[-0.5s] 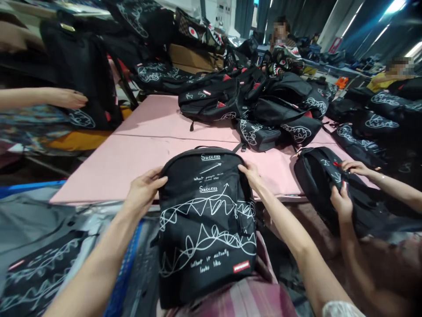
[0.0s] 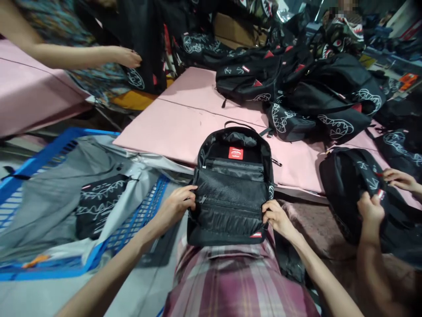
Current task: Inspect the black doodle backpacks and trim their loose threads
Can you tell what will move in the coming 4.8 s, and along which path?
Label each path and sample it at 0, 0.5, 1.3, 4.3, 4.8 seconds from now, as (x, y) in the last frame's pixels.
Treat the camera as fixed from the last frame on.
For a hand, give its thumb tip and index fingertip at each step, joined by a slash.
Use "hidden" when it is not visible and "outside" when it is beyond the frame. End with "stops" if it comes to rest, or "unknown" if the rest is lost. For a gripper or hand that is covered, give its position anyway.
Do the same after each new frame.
black backpack with white Success doodles: (231, 189) (229, 192) (232, 195) (237, 156) (236, 172)
left hand: (189, 202)/(195, 210) (226, 161)/(232, 157) (240, 182)/(243, 179) unknown
right hand: (268, 216)/(263, 225) (270, 218)/(264, 226) (284, 161)/(282, 164) unknown

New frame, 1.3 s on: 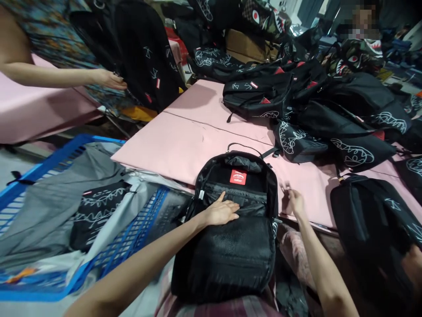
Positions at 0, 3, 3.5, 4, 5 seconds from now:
black backpack with white Success doodles: (228, 227) (236, 182) (233, 203) (230, 229) (228, 239)
small black thread snips: (285, 188) hidden hidden hidden (247, 268)

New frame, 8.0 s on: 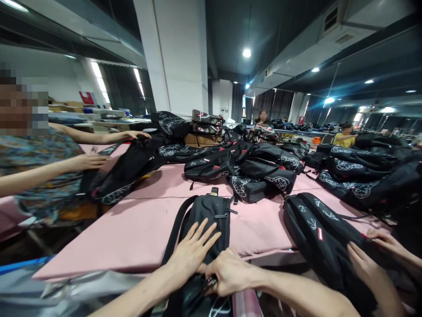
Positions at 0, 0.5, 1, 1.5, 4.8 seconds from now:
black backpack with white Success doodles: (206, 247) (204, 256) (198, 279) (194, 282) (220, 216)
small black thread snips: (211, 284) (216, 289) outside outside hidden
left hand: (206, 264)/(221, 237) (194, 306)/(198, 287) (185, 314)/(188, 316) outside unknown
right hand: (204, 300)/(211, 289) (201, 316)/(207, 298) (209, 311)/(208, 316) outside (229, 253)/(229, 241)

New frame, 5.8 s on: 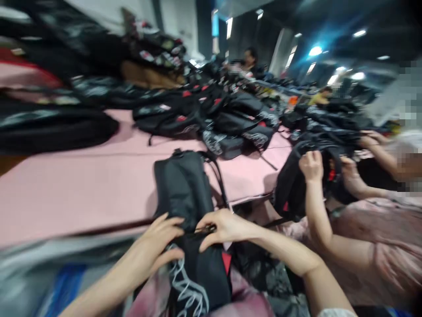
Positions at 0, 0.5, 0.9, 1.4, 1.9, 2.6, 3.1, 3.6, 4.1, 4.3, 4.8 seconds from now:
black backpack with white Success doodles: (190, 227) (186, 236) (188, 233) (185, 230) (194, 194) (178, 172) (182, 174) (184, 172) (183, 177) (185, 179) (186, 181)
small black thread snips: (207, 229) (211, 275) (213, 273) (195, 238) (204, 204) (221, 139) (227, 141) (225, 167) (227, 165) (231, 145) (231, 136)
right hand: (190, 261)/(190, 243) (205, 258)/(205, 264) (208, 256)/(207, 261) (199, 228)/(194, 233) (211, 249)/(210, 256) (196, 139)/(206, 133) (217, 135)/(212, 127) (217, 156)/(206, 147) (216, 157)/(208, 149) (221, 148)/(224, 130) (231, 143)/(230, 131)

